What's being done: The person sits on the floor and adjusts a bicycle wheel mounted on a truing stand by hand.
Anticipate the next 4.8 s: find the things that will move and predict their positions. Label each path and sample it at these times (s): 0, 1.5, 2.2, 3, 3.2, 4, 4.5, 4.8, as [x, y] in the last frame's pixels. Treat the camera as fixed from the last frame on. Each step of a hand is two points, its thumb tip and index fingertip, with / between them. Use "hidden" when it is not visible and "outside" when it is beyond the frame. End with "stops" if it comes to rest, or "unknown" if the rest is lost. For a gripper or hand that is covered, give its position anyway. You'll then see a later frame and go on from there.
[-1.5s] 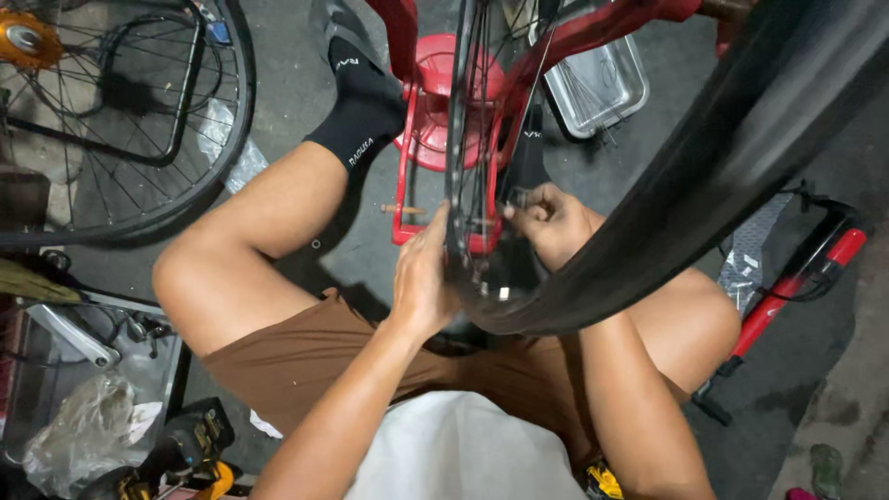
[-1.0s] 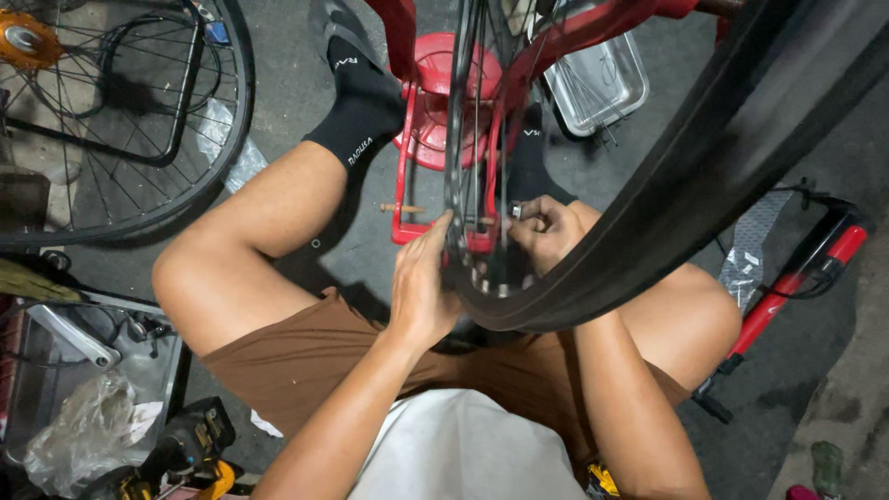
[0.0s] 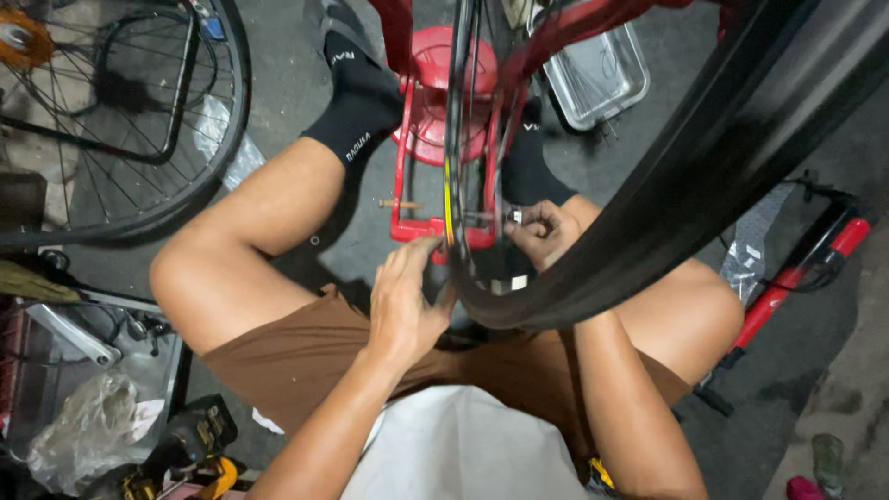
black spoked bicycle wheel with yellow label: [597, 153] [717, 88] [717, 106] [564, 137] [546, 157] [626, 189] [606, 168] [606, 161]
small silver spoke wrench: [517, 217] [612, 204] [557, 219] [499, 235] [504, 235] [528, 234] stops
left hand: [452, 287]/[437, 235] [495, 136]/[501, 110] [488, 152]/[491, 126] [451, 297]/[434, 230] [449, 305]/[431, 251] [489, 333]/[473, 297] [472, 300]/[456, 259] [473, 297]/[457, 262]
right hand: [508, 227]/[522, 232] [601, 215]/[611, 218] [600, 270]/[607, 262] [499, 239]/[501, 222] [507, 232]/[510, 214] [520, 246]/[522, 226] stops

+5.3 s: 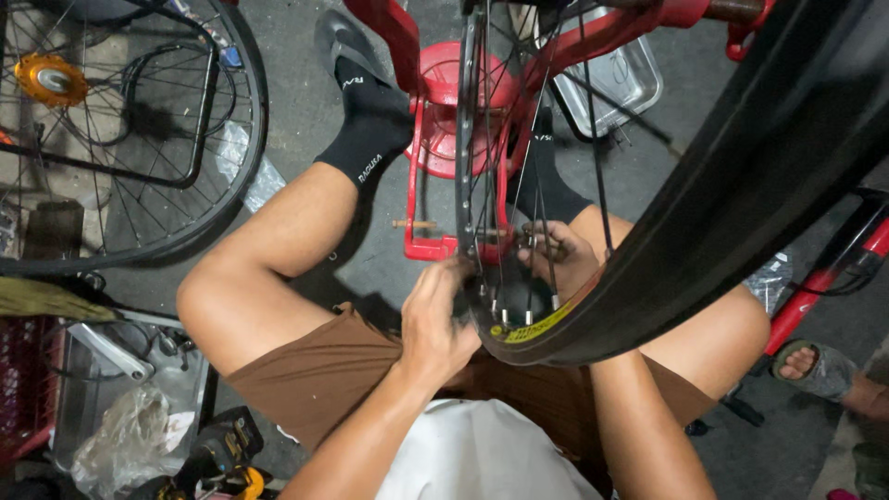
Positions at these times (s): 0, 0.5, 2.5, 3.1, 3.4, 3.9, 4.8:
black spoked bicycle wheel with yellow label: [618, 174] [613, 167] hidden [642, 191] [592, 170] [589, 166] [599, 174]
small silver spoke wrench: [531, 240] [510, 224] hidden [518, 229] [481, 212] [493, 208] [492, 208]
left hand: [488, 307]/[470, 271] [496, 276]/[456, 220] [507, 200]/[520, 184] [507, 256]/[516, 215] [493, 274]/[480, 225] [492, 280]/[456, 229] [494, 265]/[458, 217]
right hand: [526, 249]/[527, 233] [508, 234]/[506, 215] [661, 322]/[664, 298] [525, 229]/[513, 209] [494, 211]/[475, 206] [495, 214]/[496, 215] [486, 220]/[484, 201]

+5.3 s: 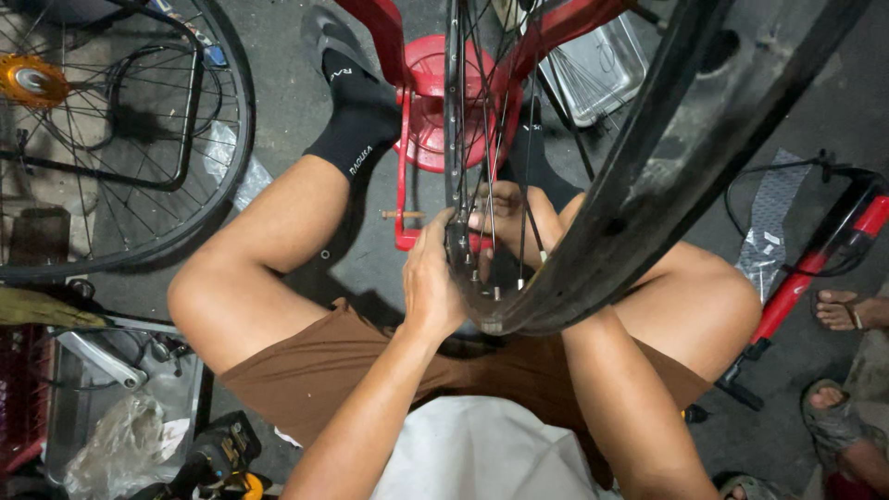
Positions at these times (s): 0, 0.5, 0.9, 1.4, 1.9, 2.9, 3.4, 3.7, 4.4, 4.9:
black spoked bicycle wheel with yellow label: [590, 160] [591, 159] [594, 163] [593, 163] [596, 152] [597, 141] [593, 140] [592, 141] stops
small silver spoke wrench: [478, 206] [460, 206] [460, 213] [462, 210] [480, 185] [504, 203] [520, 206] [514, 210] stops
left hand: [481, 251]/[447, 207] [472, 260]/[433, 200] [474, 268]/[434, 194] [470, 269]/[452, 215] [486, 291]/[455, 250] [501, 333]/[450, 268] [462, 301]/[439, 243] [461, 300]/[440, 242] [472, 301]/[446, 243] [471, 300]/[446, 243]
right hand: [477, 215]/[483, 194] [452, 223]/[455, 207] [463, 227]/[450, 215] [469, 205]/[448, 201] [474, 194]/[476, 196] [495, 215]/[511, 220] [513, 220]/[525, 226] [508, 222]/[525, 231] [502, 225]/[514, 230] [501, 224]/[514, 227]

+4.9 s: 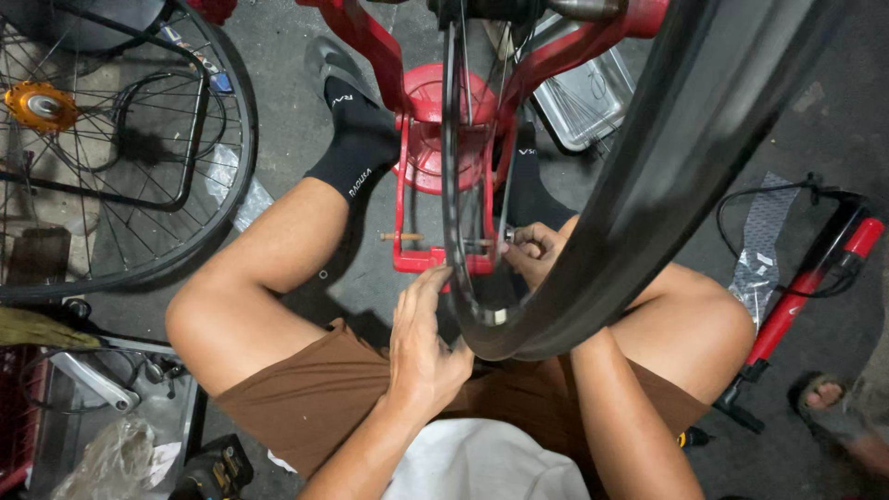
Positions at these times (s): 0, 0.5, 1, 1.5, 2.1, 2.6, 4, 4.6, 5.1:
black spoked bicycle wheel with yellow label: [583, 174] [575, 174] [577, 173] [584, 165] [581, 162] [570, 155] [581, 162] stops
left hand: [471, 322]/[446, 266] [470, 323]/[445, 265] [469, 324]/[445, 265] [467, 325]/[445, 267] [481, 332]/[446, 266] [466, 328]/[454, 278] [482, 329]/[450, 274] stops

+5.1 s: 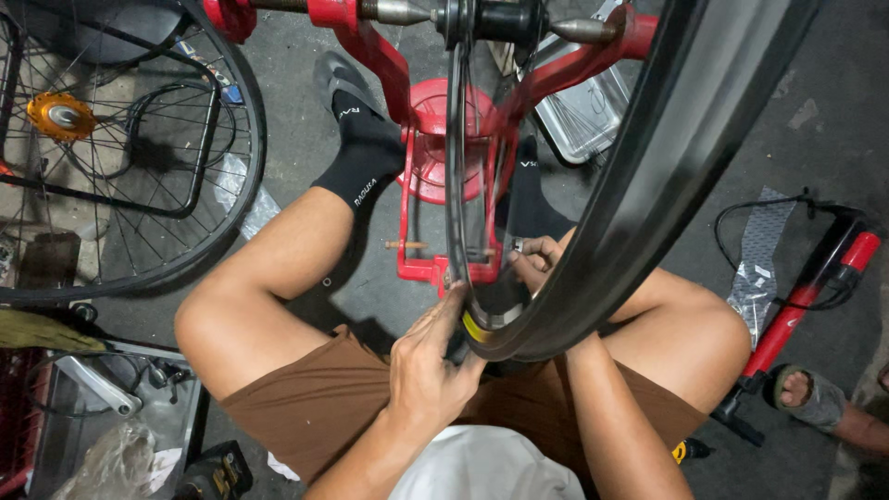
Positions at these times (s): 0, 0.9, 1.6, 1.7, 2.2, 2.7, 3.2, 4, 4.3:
left hand: [487, 335]/[457, 283] [476, 332]/[459, 285] [479, 335]/[462, 287] [486, 346]/[460, 294] [475, 338]/[459, 304] [488, 341]/[461, 309] [497, 363]/[464, 321] [489, 368]/[467, 336] [461, 347]/[458, 320]

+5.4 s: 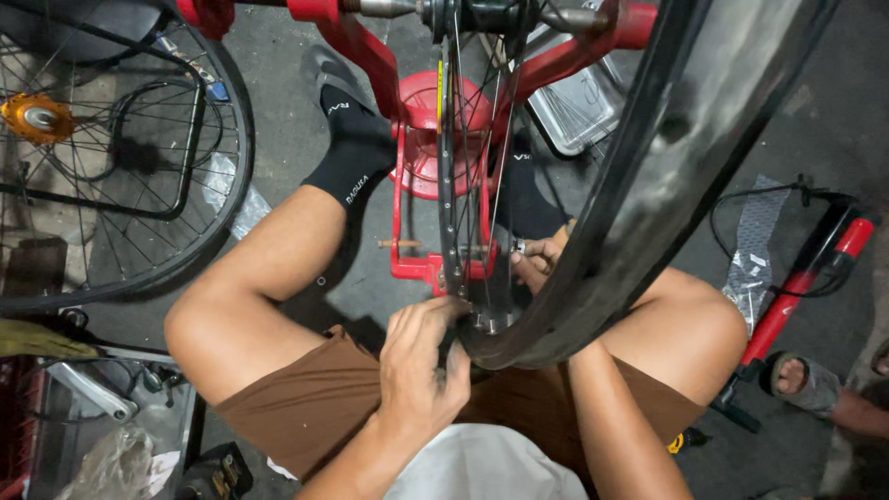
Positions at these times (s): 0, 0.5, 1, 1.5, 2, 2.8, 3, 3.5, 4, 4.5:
small silver spoke wrench: [520, 246] [521, 250] [518, 249] [519, 251] [517, 250] [518, 251] [520, 250] [518, 252] [510, 248] [475, 241]
left hand: [452, 343]/[458, 308] [453, 325]/[455, 291] [451, 327]/[456, 293] [450, 326]/[453, 292] [452, 345]/[455, 314] [453, 344]/[453, 318] [460, 351]/[458, 325] [474, 364]/[453, 332] [483, 300]/[433, 243] [479, 291]/[442, 240]
right hand: [516, 256]/[521, 252] [516, 256]/[517, 259] [516, 260]/[519, 261] [512, 259]/[518, 261] [512, 261]/[519, 261] [512, 259]/[520, 259] [514, 260]/[519, 261] [513, 262]/[522, 249] [507, 261]/[516, 230] [470, 255]/[467, 238]

